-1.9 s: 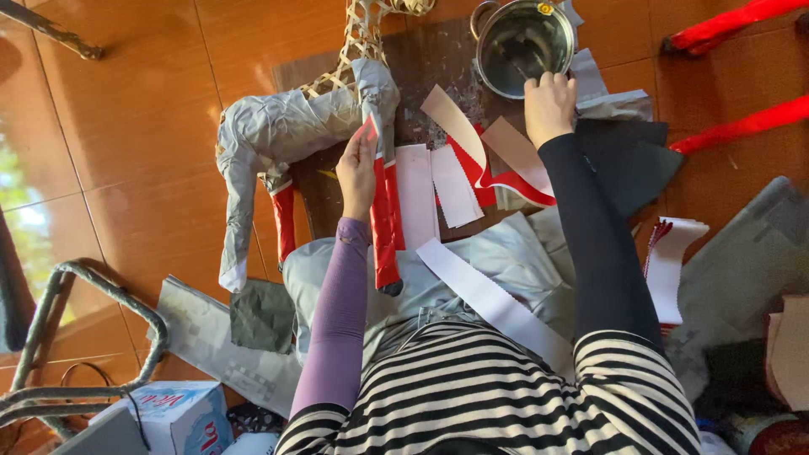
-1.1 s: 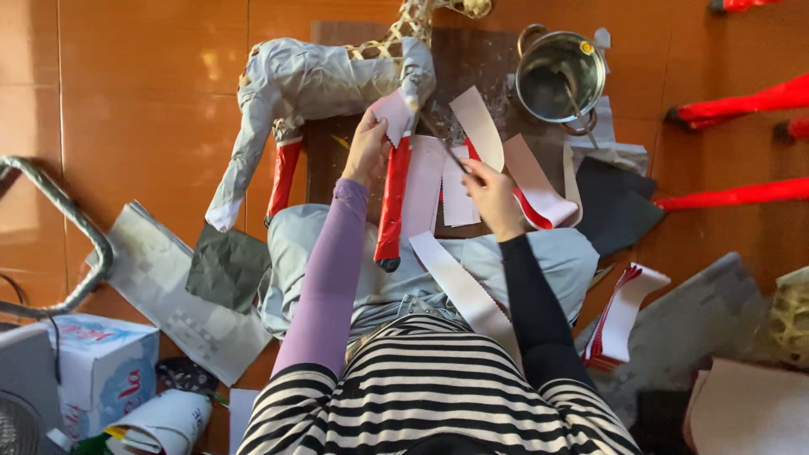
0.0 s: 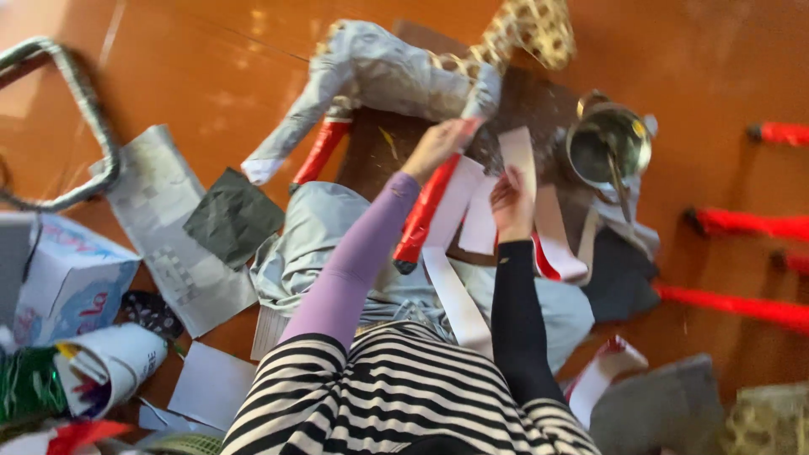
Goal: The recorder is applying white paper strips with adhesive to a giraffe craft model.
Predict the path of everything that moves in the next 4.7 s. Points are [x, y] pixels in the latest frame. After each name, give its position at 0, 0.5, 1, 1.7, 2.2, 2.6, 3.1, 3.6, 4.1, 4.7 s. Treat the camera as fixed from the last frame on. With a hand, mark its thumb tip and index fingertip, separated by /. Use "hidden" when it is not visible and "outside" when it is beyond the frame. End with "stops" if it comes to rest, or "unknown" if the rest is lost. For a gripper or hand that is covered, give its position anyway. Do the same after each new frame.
giraffe craft model: [404, 78] [388, 86] [393, 78] [402, 78] [405, 60] [505, 77] [460, 128] stops
square black paper sheet: [626, 288] [626, 288] [626, 288] [626, 288] [626, 288] [626, 288] [626, 288] [626, 288] [653, 271] [509, 229]
left hand: [465, 124]/[474, 126] [490, 120]/[487, 129] [469, 151]/[454, 135] [443, 192]/[413, 141] [248, 146]/[272, 130] [375, 117]/[375, 112] [436, 227]/[441, 218] [422, 242]/[429, 247] [408, 244]/[412, 254] [452, 254]/[452, 247]
right hand: [518, 169]/[513, 166] [463, 153]/[463, 160] [472, 155]/[465, 151] [481, 118]/[466, 119] [458, 193]/[426, 190] [592, 192]/[558, 180] [627, 251]/[618, 239] [631, 305]/[628, 303] [621, 287]/[618, 295] [466, 274]/[470, 259]

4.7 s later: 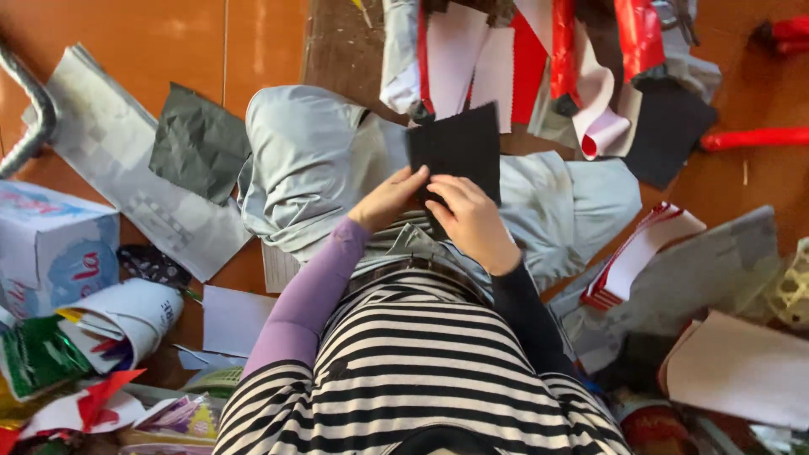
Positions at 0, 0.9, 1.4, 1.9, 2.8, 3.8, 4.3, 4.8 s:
square black paper sheet: [455, 154] [386, 153] [319, 102] [257, 137] [190, 176] stops
square black paper sheet: [455, 154] [428, 142] [510, 91] [793, 110] hidden hidden hidden hidden
white paper sheet: [236, 321] [236, 321] [236, 321] [236, 321] [228, 323] [251, 213] [261, 211] [268, 217]
white paper sheet: hidden hidden hidden hidden [230, 322] [254, 211] [265, 209] [272, 215]
left hand: [425, 173]/[429, 160] [412, 170]/[429, 156] [307, 132]/[311, 124] [216, 174]/[226, 177] [236, 275]/[236, 280] [268, 246]/[266, 235] [214, 190]/[200, 173] [209, 189]/[227, 196]
right hand: [430, 204]/[431, 187] [421, 189]/[428, 184] [550, 115]/[573, 117] [735, 94]/[752, 84] [542, 79]/[529, 59] [285, 182]/[272, 136] [292, 181]/[275, 146] [294, 211]/[288, 205]

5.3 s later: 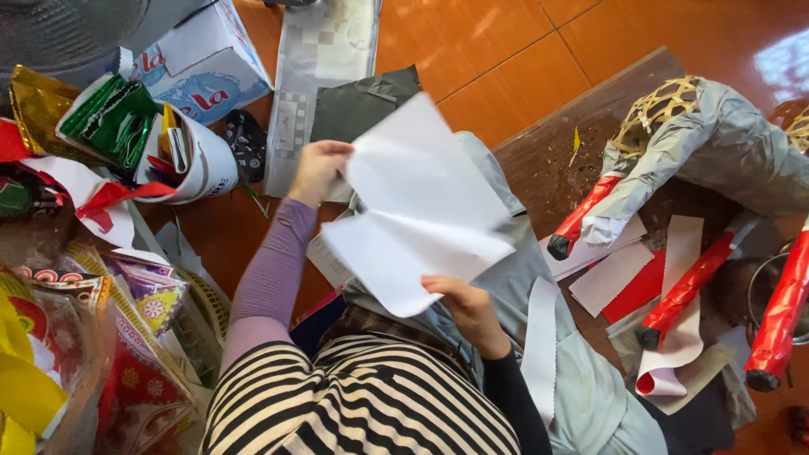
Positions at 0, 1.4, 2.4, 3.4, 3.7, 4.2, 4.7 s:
white paper sheet: [404, 259] [543, 212] [495, 249] [523, 237] [521, 232] [540, 267] [588, 271]
white paper sheet: [423, 164] [314, 224] stops
torn white paper half: hidden hidden hidden [414, 220] [418, 222] [418, 217] [332, 192]
left hand: [344, 160]/[350, 149] [453, 207]/[455, 189] [465, 231]/[462, 226] [451, 220]/[460, 188] [452, 218]/[460, 186] [437, 210]/[453, 183] [358, 182]/[366, 159]
right hand: [442, 295]/[432, 288] [539, 271]/[578, 266] [501, 237]/[506, 232] [508, 249]/[503, 260] [506, 264]/[503, 275] [546, 292]/[542, 302] [563, 293]/[558, 303]

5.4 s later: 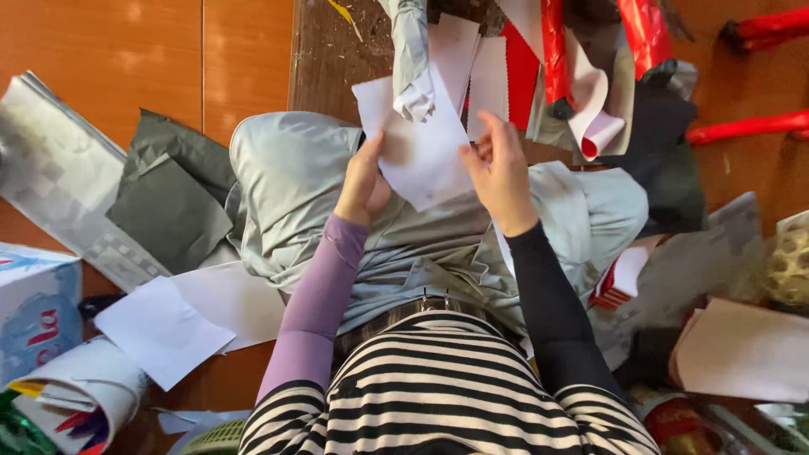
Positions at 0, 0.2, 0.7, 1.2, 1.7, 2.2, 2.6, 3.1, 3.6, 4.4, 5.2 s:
giraffe craft model: [408, 38] [408, 38] [408, 38] [408, 38] [374, 16] [390, 17] [397, 20] outside outside outside outside
white paper sheet: [417, 139] [407, 120] [410, 93] [423, 107] [419, 114] [444, 120] [445, 116] [434, 117] [419, 112] [420, 119] [408, 112]
left hand: [379, 132]/[397, 122] [378, 111]/[400, 98] [422, 110]/[425, 96] [417, 122]/[423, 107] [418, 106]/[410, 86] [432, 111]/[414, 74] [430, 105]/[415, 73] [421, 103]/[412, 77] [415, 106]/[410, 83] [408, 78]/[368, 54] [270, 105]/[220, 77]
right hand: [458, 152]/[470, 128] [434, 173]/[431, 148] [429, 89]/[443, 83] [427, 86]/[432, 77] [404, 88]/[420, 39] [486, 81]/[475, 65] [411, 163]/[413, 153] [409, 160]/[411, 136] [427, 100]/[422, 96] [416, 64]/[395, 69] [397, 52]/[382, 83]

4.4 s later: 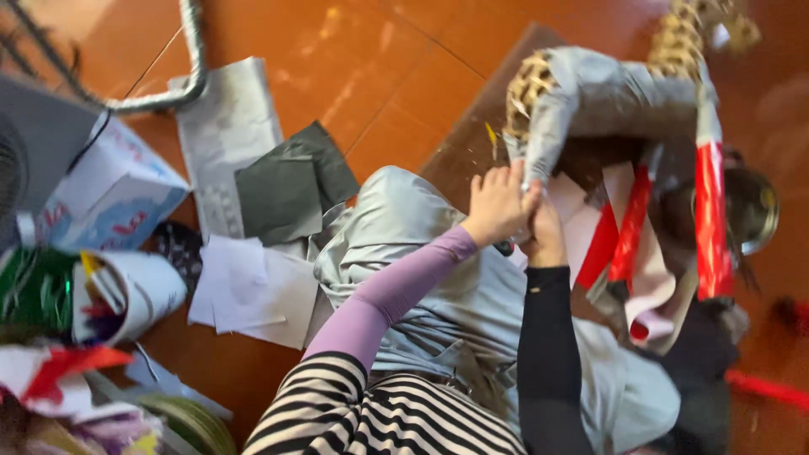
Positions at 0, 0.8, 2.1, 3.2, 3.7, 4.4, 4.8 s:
giraffe craft model: [619, 101] [547, 95] [539, 76] [547, 86] [557, 95] [578, 85] [556, 132]
wrinkled black paper sheet: [319, 158] [319, 158] [309, 169] [440, 180] [471, 226] [478, 222] [471, 247]
white paper sheet: [525, 221] [514, 213] [509, 203] [505, 204] [495, 199] [494, 198] [501, 207]
left hand: [538, 188]/[514, 160] [432, 154]/[418, 120] [284, 141]/[279, 129] [396, 182]/[405, 166] [452, 214]/[448, 194] [452, 207]/[462, 197] [453, 218]/[473, 220]
right hand: [540, 184]/[520, 181] [533, 169]/[507, 184] [529, 163]/[501, 184] [526, 160]/[500, 173] [515, 157]/[491, 167] [519, 159]/[495, 155] [550, 167]/[531, 158]

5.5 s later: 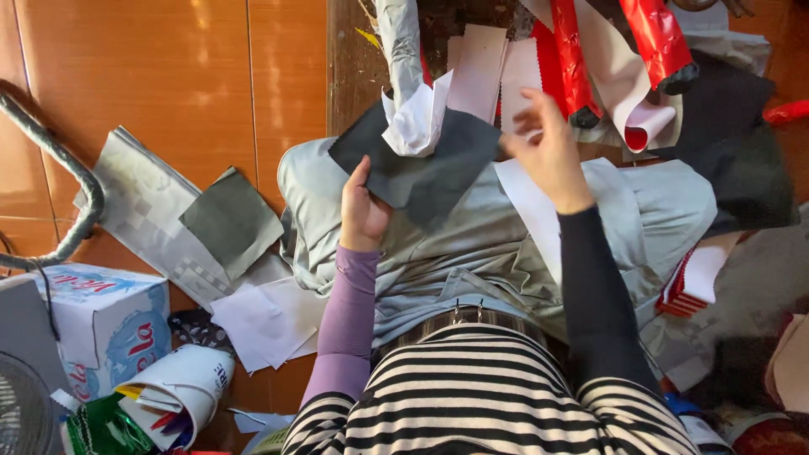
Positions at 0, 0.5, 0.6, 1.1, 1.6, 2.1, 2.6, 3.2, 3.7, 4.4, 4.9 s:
giraffe craft model: [399, 32] [399, 32] [399, 32] [392, 11] [397, 20] [400, 12] [390, 21] [396, 25] [405, 21] [412, 36] [418, 44]
wrinkled black paper sheet: [423, 164] [391, 141] [395, 137] [414, 126] [423, 130] [439, 137] [438, 135] [413, 138] [411, 143] [407, 133] [397, 128]
white paper sheet: [416, 121] [408, 106] [409, 101] hidden hidden hidden hidden hidden hidden hidden hidden
left hand: [365, 158]/[387, 151] [381, 162]/[396, 141] [407, 162]/[399, 139] [409, 119]/[380, 96] [429, 102]/[407, 64] [432, 114]/[406, 72] [428, 115]/[408, 80] [403, 94]/[415, 80] [407, 104]/[413, 77] [421, 120]/[411, 93] [405, 112]/[412, 112]
right hand: [494, 150]/[509, 102] [428, 126]/[437, 117] [422, 119]/[433, 112] [410, 100]/[427, 79] [423, 98]/[428, 87] [490, 154]/[491, 143] [437, 168]/[425, 162] [414, 85]/[434, 48] [388, 66]/[422, 11] [437, 67]/[429, 34] [441, 132]/[451, 92]

